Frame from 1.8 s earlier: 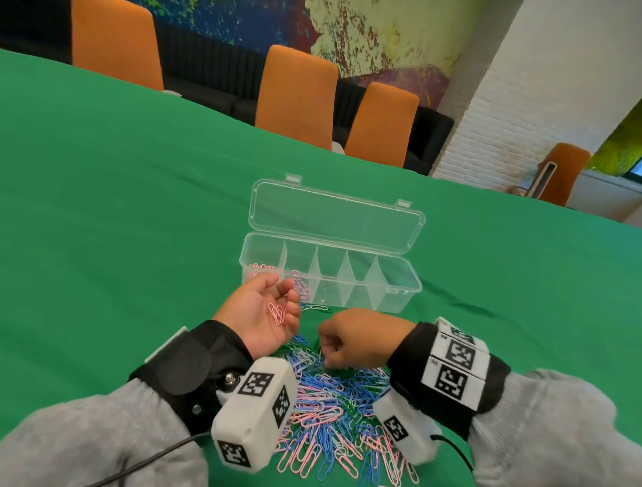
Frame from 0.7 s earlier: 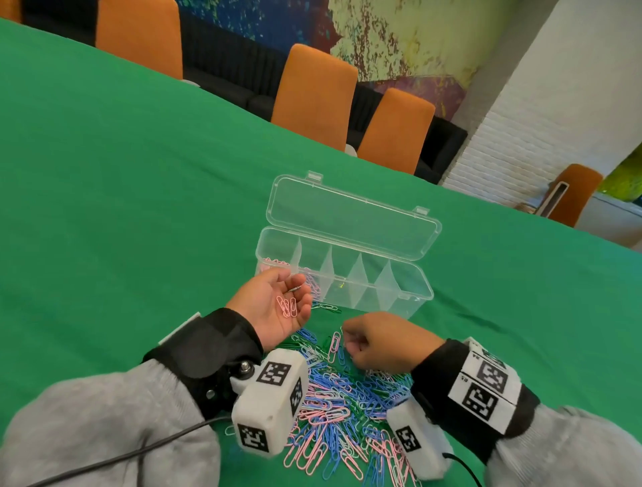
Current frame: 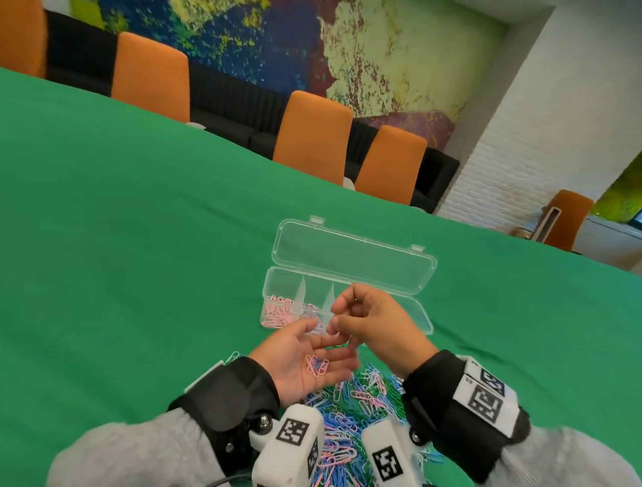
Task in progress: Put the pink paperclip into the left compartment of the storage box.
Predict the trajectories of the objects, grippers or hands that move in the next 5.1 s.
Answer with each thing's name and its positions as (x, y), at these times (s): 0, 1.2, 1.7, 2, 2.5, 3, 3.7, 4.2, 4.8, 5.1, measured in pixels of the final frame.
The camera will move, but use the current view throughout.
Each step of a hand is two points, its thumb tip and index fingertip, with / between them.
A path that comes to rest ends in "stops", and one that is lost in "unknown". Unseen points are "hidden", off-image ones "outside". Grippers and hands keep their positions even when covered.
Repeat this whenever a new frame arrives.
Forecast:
small bunch of pink paperclips: (317, 365) (310, 346) (304, 348) (300, 350) hidden hidden (297, 340) (301, 342) (310, 350) (318, 353)
purple paperclip: (335, 328) (322, 319) hidden hidden hidden hidden hidden hidden hidden hidden
pink paperclip: hidden hidden hidden hidden hidden hidden hidden (391, 408) (356, 354) hidden
left hand: (319, 319)/(350, 343) (303, 305)/(330, 322) (295, 309)/(300, 316) (301, 314)/(318, 326) (318, 321)/(311, 328) (308, 317)/(308, 324) (306, 313)/(310, 316) (308, 316)/(314, 318) (312, 316)/(332, 325) (317, 314)/(343, 329)
right hand: (333, 324)/(337, 314) (334, 308)/(332, 315) (357, 387)/(357, 384) (358, 369)/(363, 374) (360, 354)/(362, 359) (371, 389)/(373, 390) (381, 385)/(381, 384) (391, 409)/(399, 404) (350, 351)/(361, 362) (340, 319)/(336, 325)

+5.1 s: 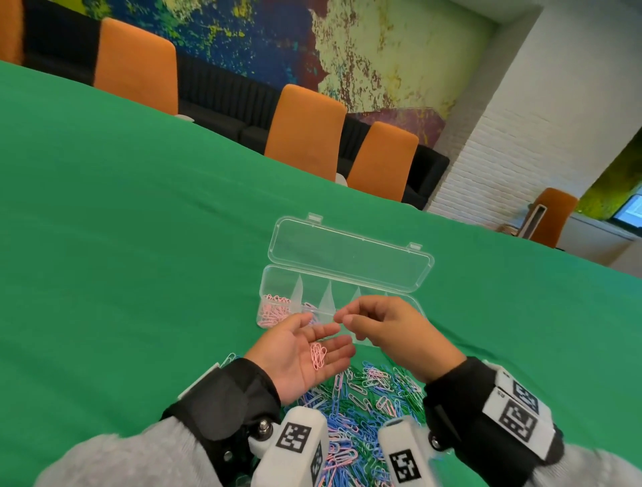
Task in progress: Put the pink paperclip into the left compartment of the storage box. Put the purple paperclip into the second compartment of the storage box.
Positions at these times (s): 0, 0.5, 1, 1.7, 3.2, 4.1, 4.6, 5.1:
small bunch of pink paperclips: (318, 354) (309, 352) (301, 350) (300, 349) (284, 328) (302, 352) (310, 354) (297, 333)
left hand: (316, 315)/(343, 329) (309, 314)/(319, 326) (302, 317)/(317, 323) (306, 321)/(318, 323) (302, 309)/(303, 319) (310, 316)/(326, 328) (307, 313)/(333, 332) (277, 262)/(272, 280)
right hand: (341, 320)/(337, 326) (389, 389)/(384, 389) (381, 399)/(395, 402) (389, 391)/(389, 389) (357, 427)/(347, 411) (365, 360)/(377, 371) (367, 306)/(364, 305) unknown

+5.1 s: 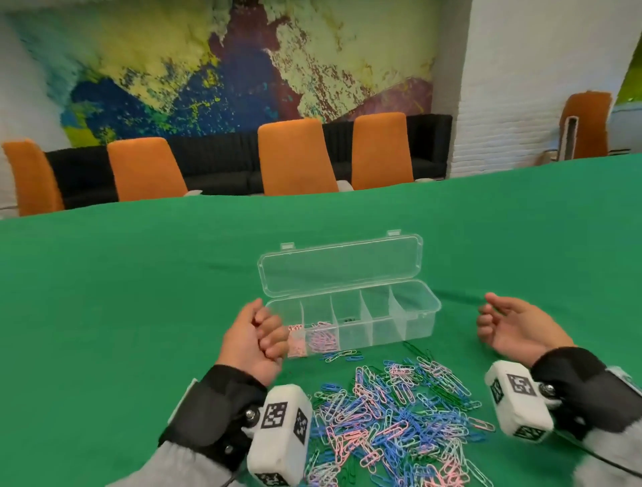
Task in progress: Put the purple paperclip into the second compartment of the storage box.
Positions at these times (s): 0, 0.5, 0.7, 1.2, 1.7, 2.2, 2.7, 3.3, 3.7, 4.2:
small bunch of pink paperclips: (309, 357) (293, 343) (293, 343) (293, 343) hidden hidden hidden hidden hidden hidden
few pink paperclips: hidden hidden hidden hidden hidden hidden hidden hidden outside (417, 453)
left hand: (263, 300)/(257, 321) (257, 277)/(276, 278) (261, 283)/(275, 275) (260, 303)/(277, 277) outside outside/(363, 475) outside outside outside (431, 483)/(407, 451)

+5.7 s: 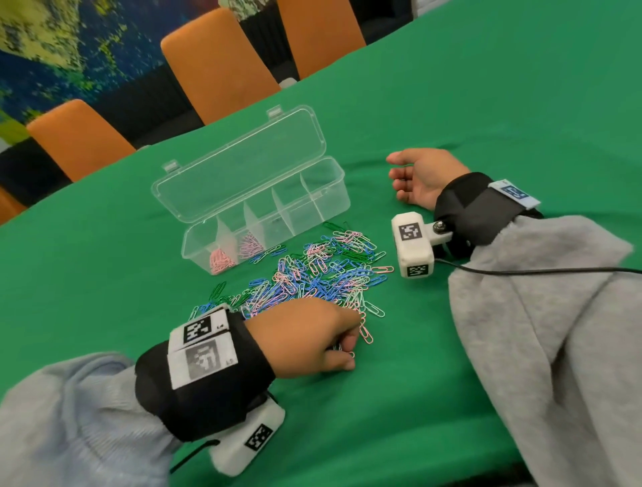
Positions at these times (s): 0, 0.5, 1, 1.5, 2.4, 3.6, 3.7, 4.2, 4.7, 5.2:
few pink paperclips: hidden (299, 294) hidden hidden (318, 286) (174, 228) (187, 227) hidden hidden hidden
large pink paperclip: hidden hidden hidden hidden (337, 339) (337, 339) (337, 339) (337, 339) (338, 342) (324, 312)
left hand: (358, 358)/(351, 345) (310, 298)/(294, 297) (357, 304)/(341, 301) (365, 312)/(344, 306) (326, 286)/(308, 300) (183, 209)/(192, 218) (190, 204)/(198, 216) (239, 230)/(249, 228) (341, 345)/(348, 331) (321, 275)/(315, 269)

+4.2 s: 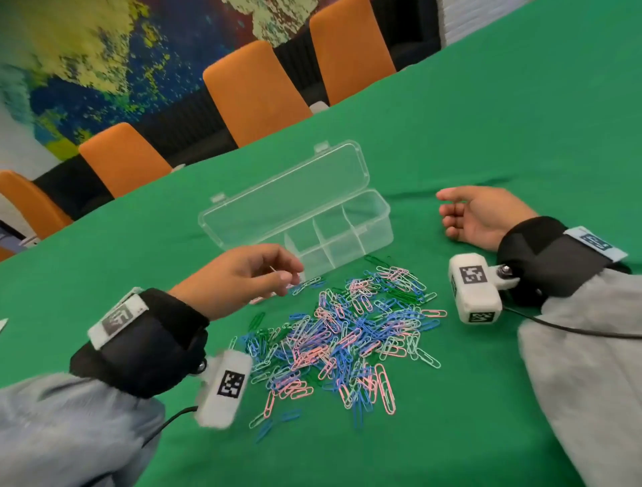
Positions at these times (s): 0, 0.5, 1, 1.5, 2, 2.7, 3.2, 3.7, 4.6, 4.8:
large pink paperclip: (385, 389) (387, 394) (376, 363) (361, 323) hidden hidden hidden hidden hidden hidden
left hand: (289, 272)/(297, 268) (390, 397)/(397, 382) (372, 322)/(365, 316) (374, 324)/(368, 310) (352, 402)/(345, 377) (363, 377)/(325, 366) (369, 380)/(340, 358) (342, 357)/(337, 362) (291, 355)/(290, 353) (327, 360)/(334, 352)
right hand: (442, 195)/(440, 196) (447, 196)/(447, 197) (443, 194)/(443, 196) (440, 193)/(438, 194) (441, 194)/(439, 195) (444, 199)/(440, 200) (446, 198)/(442, 199) (351, 302)/(348, 297) (377, 388)/(386, 388) (373, 386)/(380, 385)

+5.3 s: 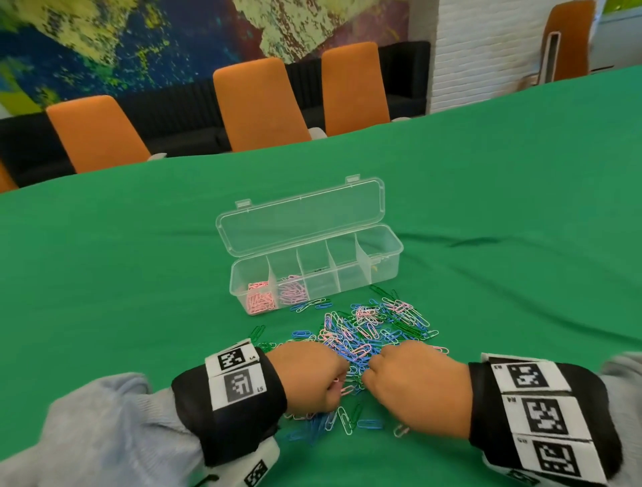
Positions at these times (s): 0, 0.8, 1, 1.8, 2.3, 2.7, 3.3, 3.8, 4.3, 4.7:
large pink paperclip: hidden (307, 363) (308, 344) (304, 338) (307, 342) (276, 346) hidden hidden hidden hidden
pink paperclip: (401, 430) (401, 430) (400, 435) (397, 452) (285, 344) (239, 351) hidden hidden hidden hidden
left hand: (335, 380)/(331, 383) (318, 343)/(321, 350) (306, 307)/(327, 324) (299, 310)/(316, 315) (297, 309)/(328, 314) (281, 327)/(286, 334) (209, 243)/(233, 267) (206, 280)/(240, 269) (233, 295)/(268, 286) (272, 303)/(301, 311)
right hand: (392, 392)/(404, 404) (319, 320)/(322, 327) (295, 312)/(302, 317) (428, 454)/(416, 447) (310, 340)/(313, 338) (347, 319)/(340, 317) (391, 323)/(384, 324) (355, 391)/(345, 389) (318, 401)/(315, 395) (290, 320)/(292, 316)

